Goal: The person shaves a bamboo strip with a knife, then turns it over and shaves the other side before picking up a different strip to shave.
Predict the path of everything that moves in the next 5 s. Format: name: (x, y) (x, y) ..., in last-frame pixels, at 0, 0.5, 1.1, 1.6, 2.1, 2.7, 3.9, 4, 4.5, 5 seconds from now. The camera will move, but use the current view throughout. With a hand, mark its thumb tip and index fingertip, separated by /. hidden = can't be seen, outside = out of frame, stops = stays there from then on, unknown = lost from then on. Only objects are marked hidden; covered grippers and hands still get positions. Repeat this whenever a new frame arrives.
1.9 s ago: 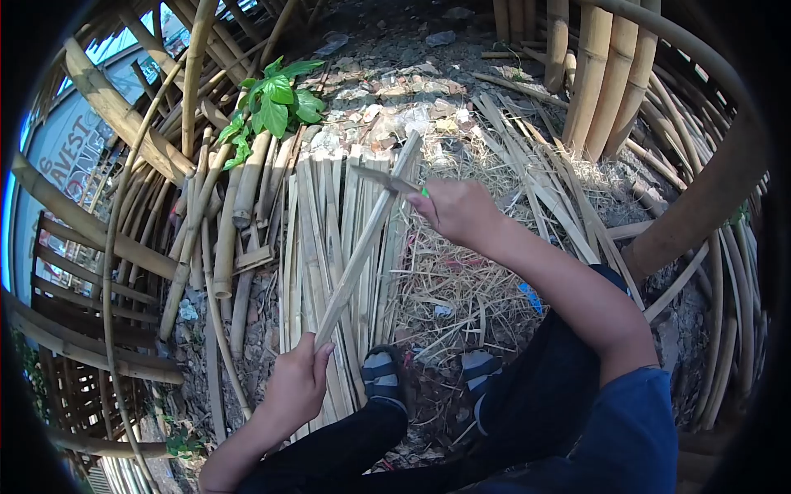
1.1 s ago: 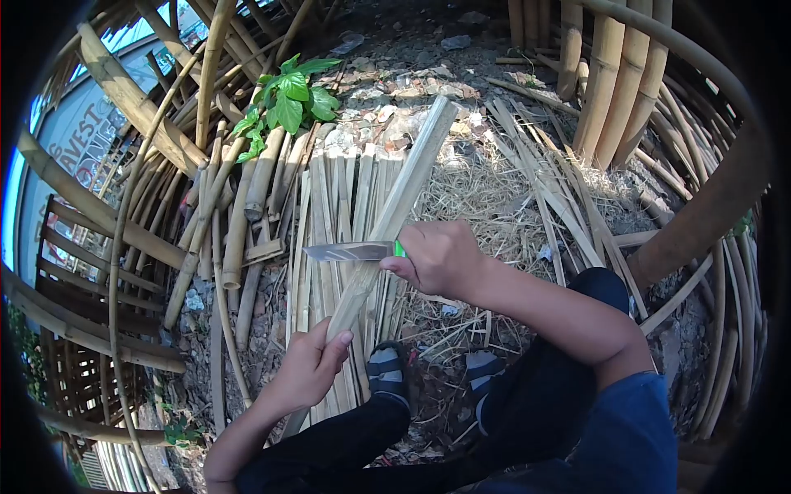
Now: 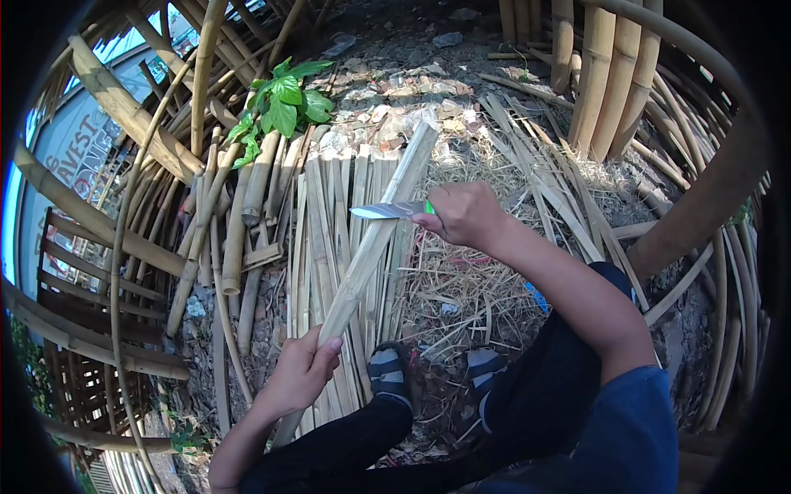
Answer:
long pale bamboo strip: (353, 284) (346, 282) (354, 284) (335, 276) (284, 323) (287, 211) (261, 144) (269, 143) (280, 143) (400, 207)
knife with green handle: (414, 209) (428, 181) (450, 132) (520, 93) (428, 240) (444, 191) (434, 119) (434, 115) (532, 76) (603, 346)
left hand: (336, 338)/(330, 355) (331, 337)/(330, 353) (336, 339)/(333, 358) (323, 321)/(324, 340) (347, 287)/(331, 306) (191, 183)/(195, 181) (293, 177)/(305, 179) (296, 174)/(309, 181) (297, 200)/(308, 217) (379, 283)/(370, 303)
right hand: (411, 218)/(443, 211) (422, 191)/(456, 182) (453, 141)/(474, 169) (493, 85)/(517, 122) (411, 253)/(428, 213) (453, 203)/(460, 198) (447, 116)/(434, 145) (455, 108)/(435, 142) (545, 97)/(535, 89) (607, 358)/(609, 354)

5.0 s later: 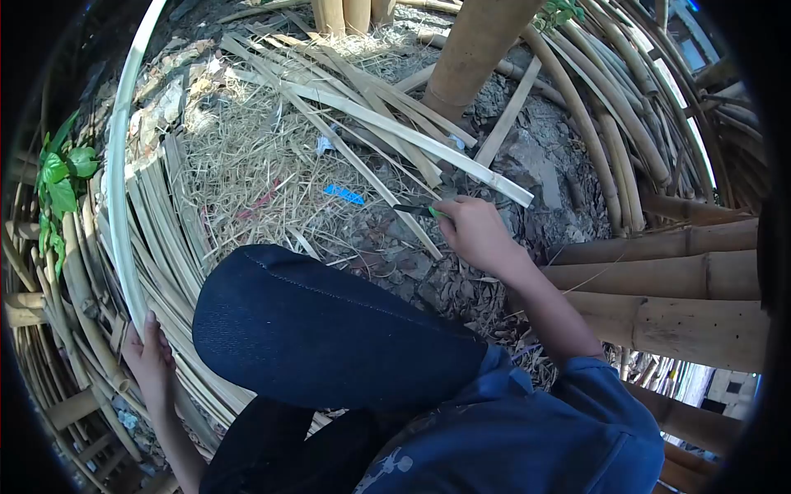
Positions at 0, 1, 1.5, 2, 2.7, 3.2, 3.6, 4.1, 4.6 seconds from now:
long pale bamboo strip: (119, 228) (140, 251) (145, 248) (151, 246) (148, 249) (149, 246) (147, 248) (152, 251) (146, 263)
knife with green handle: (425, 211) hidden hidden hidden hidden hidden hidden (314, 136) (169, 275)
left hand: (147, 311)/(157, 332) (167, 332)/(176, 332) (168, 334)/(176, 333) (171, 334)/(178, 333) (169, 335)/(176, 335) (171, 334)/(180, 344) (170, 338)/(178, 353) (171, 344)/(181, 358) (150, 331)/(175, 339)
right hand: (439, 222)/(441, 215) (438, 261)/(443, 260) (438, 260)/(442, 260) (433, 264)/(438, 266) (433, 263)/(439, 267) (440, 266)/(444, 267) (440, 275)/(446, 278) (332, 161)/(330, 158) (181, 286)/(180, 283)

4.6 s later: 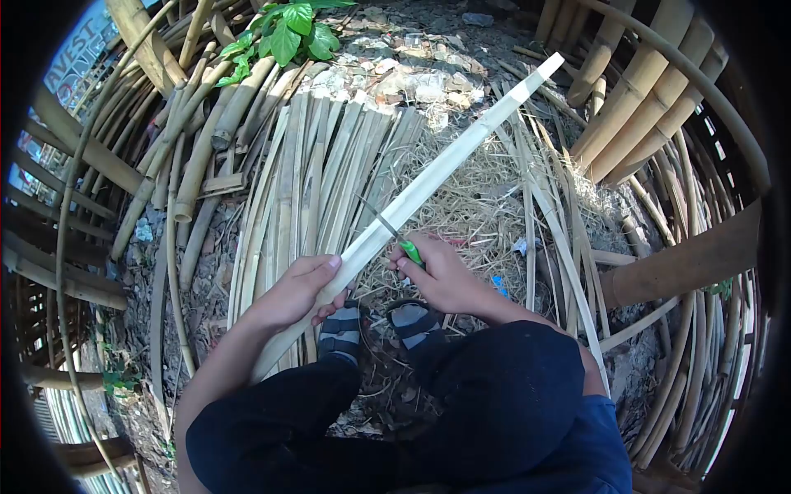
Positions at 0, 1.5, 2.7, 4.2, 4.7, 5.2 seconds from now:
long pale bamboo strip: (398, 212) (406, 218) (394, 226) (376, 218) (379, 224) (382, 226)
knife with green handle: (400, 240) (398, 258) (378, 261) (380, 262) (382, 249) (363, 277)
left hand: (337, 257)/(349, 285) (346, 270)/(355, 297) (338, 271)/(346, 297) (312, 279)/(322, 303) (320, 285)/(328, 306) (322, 287)/(328, 309)
right hand: (403, 260)/(402, 255) (391, 263)/(430, 253) (371, 269)/(399, 262) (387, 268)/(400, 267) (381, 259)/(399, 257) (364, 285)/(387, 277)

